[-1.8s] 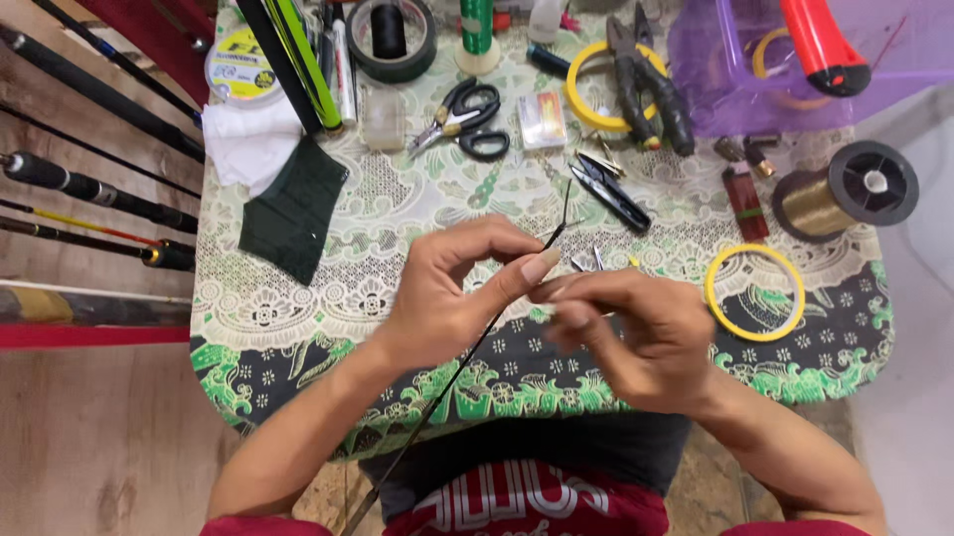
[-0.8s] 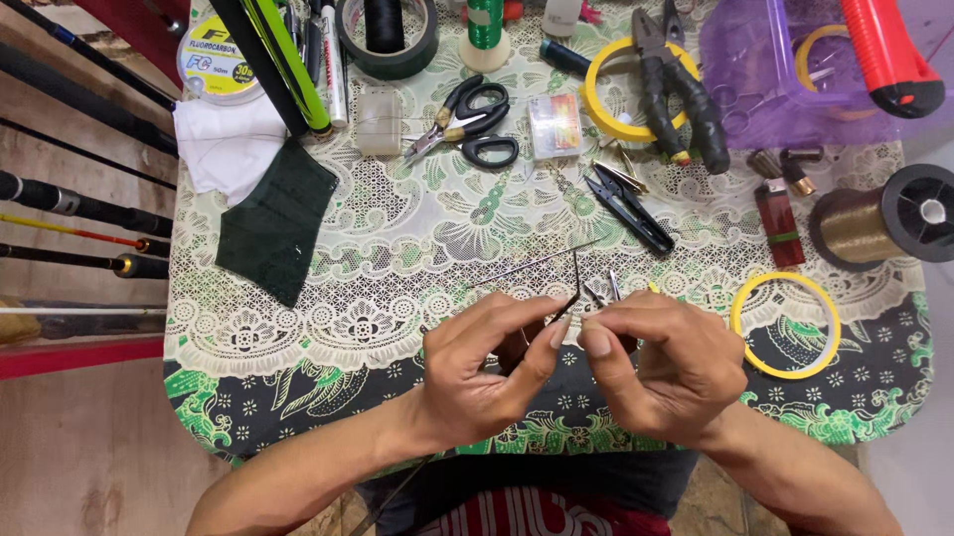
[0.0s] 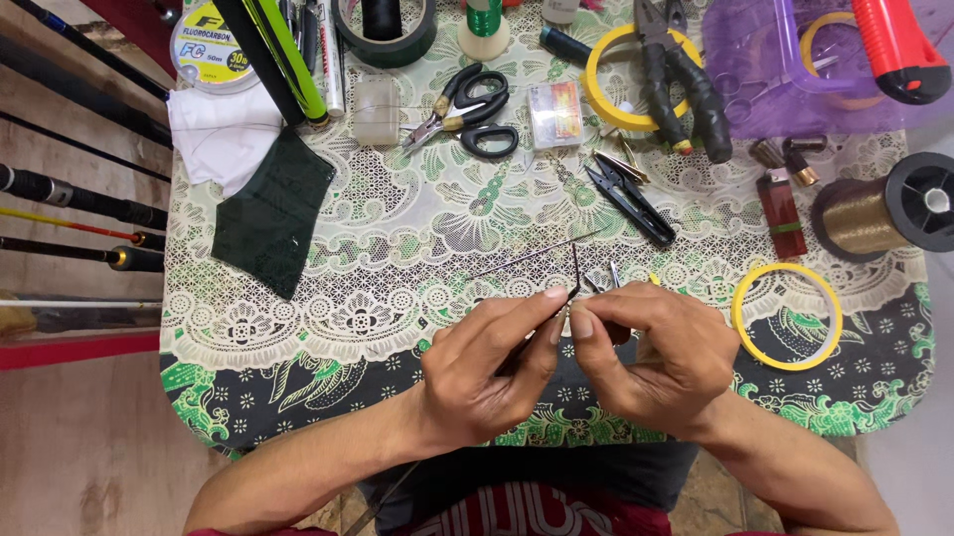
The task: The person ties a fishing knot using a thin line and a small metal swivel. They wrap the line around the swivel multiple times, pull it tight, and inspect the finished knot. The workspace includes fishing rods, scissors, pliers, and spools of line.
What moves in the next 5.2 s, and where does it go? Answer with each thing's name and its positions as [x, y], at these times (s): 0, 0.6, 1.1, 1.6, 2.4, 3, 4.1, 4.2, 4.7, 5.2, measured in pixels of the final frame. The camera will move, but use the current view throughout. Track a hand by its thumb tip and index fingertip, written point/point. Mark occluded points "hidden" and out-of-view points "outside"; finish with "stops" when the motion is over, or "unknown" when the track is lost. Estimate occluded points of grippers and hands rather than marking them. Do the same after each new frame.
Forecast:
thin black fishing rod tip section: [513, 357] [514, 357] [504, 365] [503, 367] [508, 371] [521, 379] [507, 366] stops
left hand: [557, 321]/[554, 294] [556, 325]/[567, 289] [546, 322]/[570, 293] [552, 328]/[575, 302] [559, 326]/[574, 294] [582, 301]/[587, 284] [569, 295]/[571, 293] stops
right hand: [579, 309]/[588, 307] [593, 318]/[621, 286] [608, 309]/[583, 274] [597, 309]/[589, 282] [591, 293]/[594, 277] [616, 303]/[610, 280] [611, 300]/[608, 304] [611, 298]/[611, 306] [611, 304]/[613, 308] [609, 309]/[610, 313]

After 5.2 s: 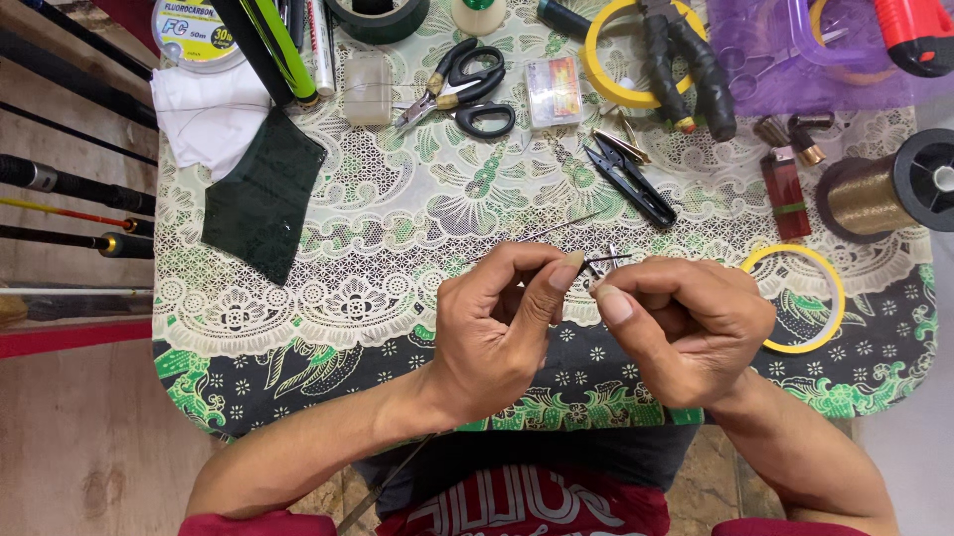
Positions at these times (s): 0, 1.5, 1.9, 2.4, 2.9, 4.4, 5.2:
left hand: [569, 275]/[571, 273] [560, 308]/[554, 269] [571, 296]/[571, 263] [564, 295]/[576, 264] [566, 295]/[579, 267] [562, 295]/[587, 266] [573, 302]/[584, 265]
right hand: [607, 290]/[608, 294] [589, 274]/[606, 279] [590, 272]/[608, 275] [619, 279]/[617, 284] stops

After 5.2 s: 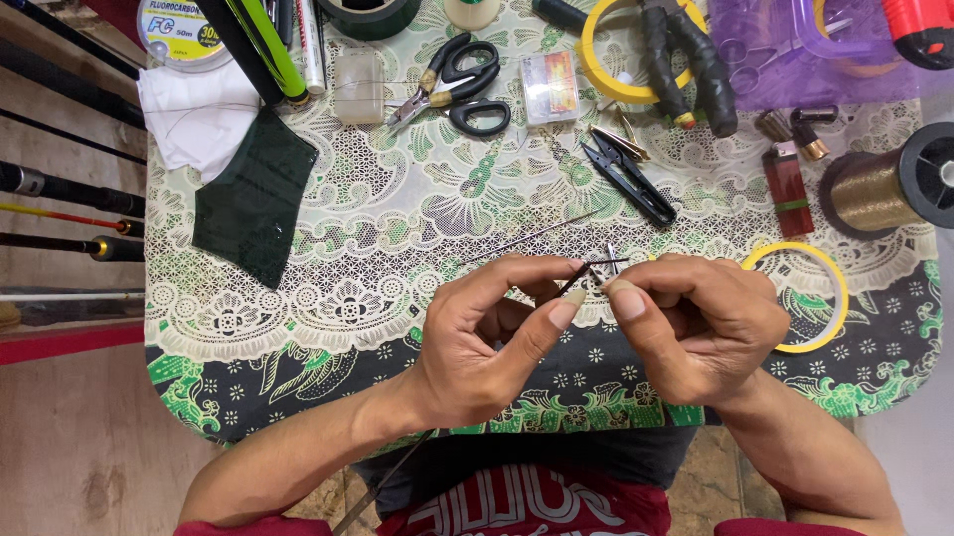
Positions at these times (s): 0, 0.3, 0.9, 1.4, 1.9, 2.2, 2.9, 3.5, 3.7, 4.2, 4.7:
left hand: [568, 309]/[580, 271] [565, 307]/[575, 278] [568, 303]/[579, 269] [566, 303]/[577, 269] [561, 301]/[582, 271] [558, 303]/[576, 270] [575, 312]/[580, 273] [569, 313]/[572, 280] [561, 307]/[567, 292] [551, 298]/[578, 281] [560, 303]/[570, 292]
right hand: [621, 285]/[621, 289] [623, 287]/[624, 288] [624, 306]/[620, 298] [632, 284]/[629, 288] [623, 285]/[624, 286] stops

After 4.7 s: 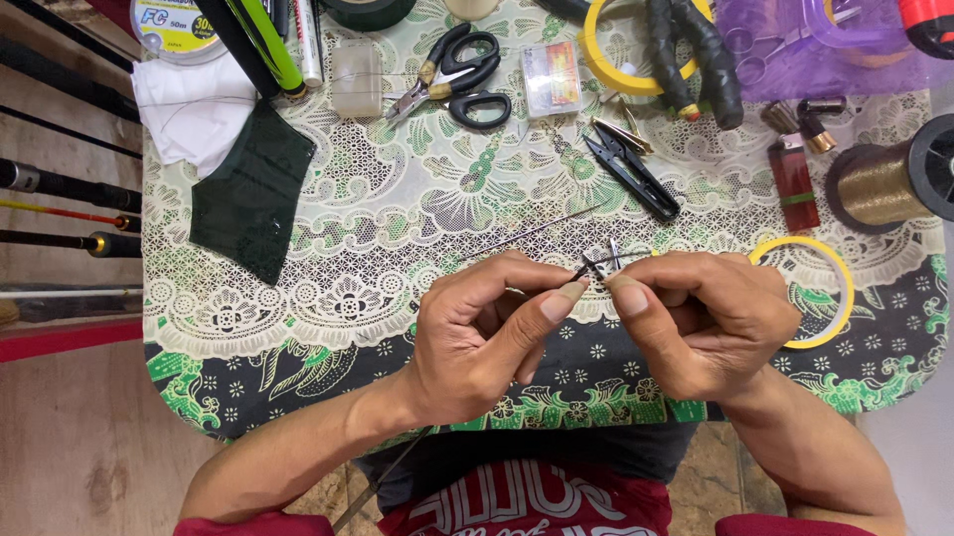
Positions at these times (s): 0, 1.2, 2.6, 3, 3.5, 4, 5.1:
thin black fishing rod tip section: [502, 348] [470, 376] [444, 388] [445, 381] [451, 379] [447, 371] [449, 365]
silver metal nippers: [626, 128] [626, 128] hidden [679, 103] [671, 224] [611, 298] [586, 293]
left hand: [561, 300]/[571, 289] [567, 297]/[564, 277] [540, 298]/[546, 285] [542, 293]/[549, 281] [552, 303]/[552, 290] [544, 291]/[550, 273] [544, 285]/[546, 267]
right hand: [622, 282]/[623, 279] [644, 249]/[607, 216] [623, 148]/[640, 147] [636, 140]/[693, 79] [691, 264]/[670, 231] [604, 351]/[690, 287] [574, 332]/[652, 295]

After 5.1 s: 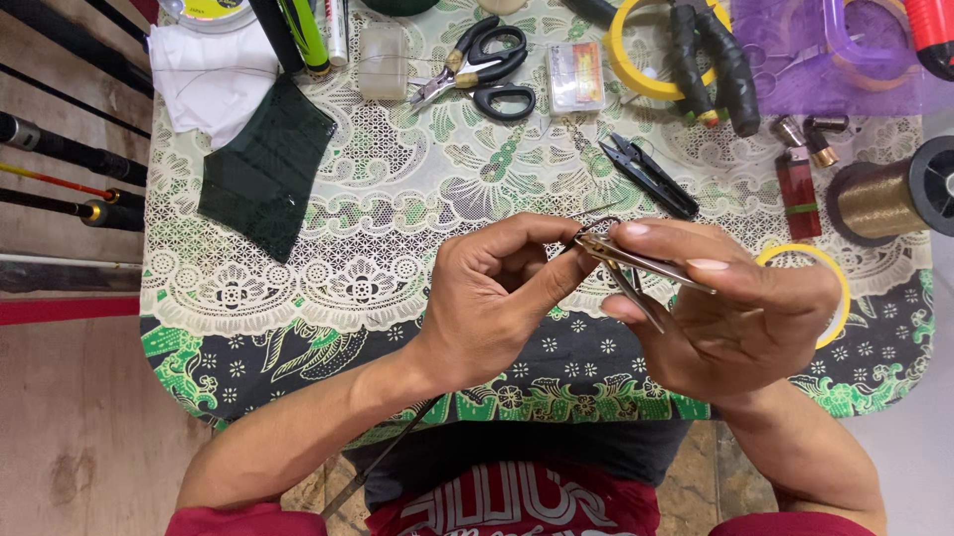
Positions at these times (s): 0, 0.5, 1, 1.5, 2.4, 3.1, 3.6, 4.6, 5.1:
thin black fishing rod tip section: [486, 339] [487, 341] [490, 340] [503, 341] [501, 358] [509, 356] [521, 346] [529, 330] [533, 312]
silver metal nippers: [634, 270] [631, 270] [633, 267] [731, 139] [701, 169] stops
left hand: [588, 262]/[589, 246] [586, 260]/[587, 244] [588, 260]/[588, 245] [605, 265]/[600, 252] [609, 282]/[603, 265] [605, 284]/[583, 278] [600, 272]/[621, 265] [603, 270]/[607, 234] [594, 268]/[600, 235]
right hand: [616, 309]/[713, 266] [626, 309]/[712, 265] [624, 305]/[702, 260] [690, 154]/[745, 105] [641, 289]/[628, 284] [674, 271]/[674, 279] [676, 264]/[674, 273] [690, 269]/[688, 278] [730, 323]/[722, 320]

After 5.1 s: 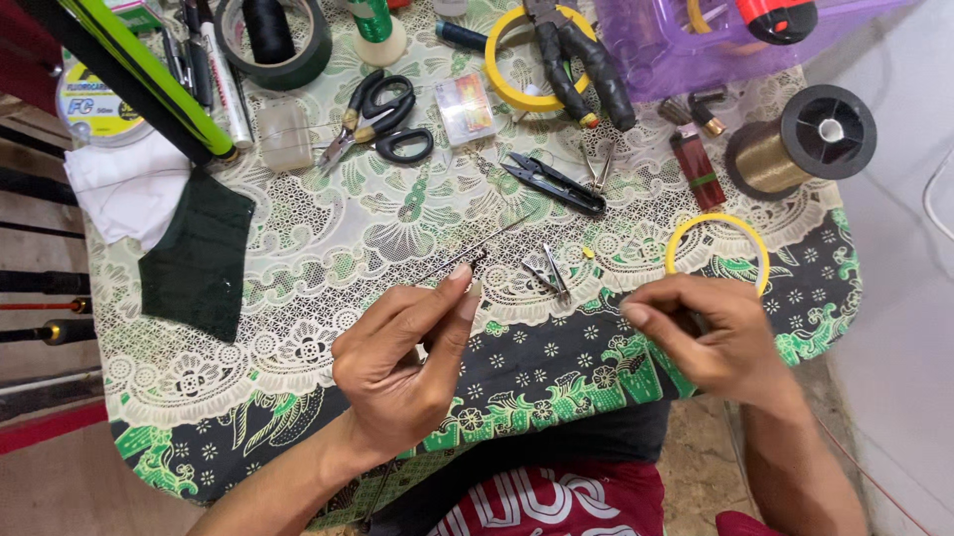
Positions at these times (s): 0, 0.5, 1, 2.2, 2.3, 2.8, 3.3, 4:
thin black fishing rod tip section: [419, 357] [422, 357] [426, 348] [442, 344] [443, 341] stops
right hand: [626, 316]/[623, 312] [772, 144]/[769, 142] [716, 135]/[706, 133] [706, 161]/[705, 155] [724, 137]/[728, 127] [753, 130]/[759, 111] [724, 129]/[744, 123] [708, 204]/[728, 211]

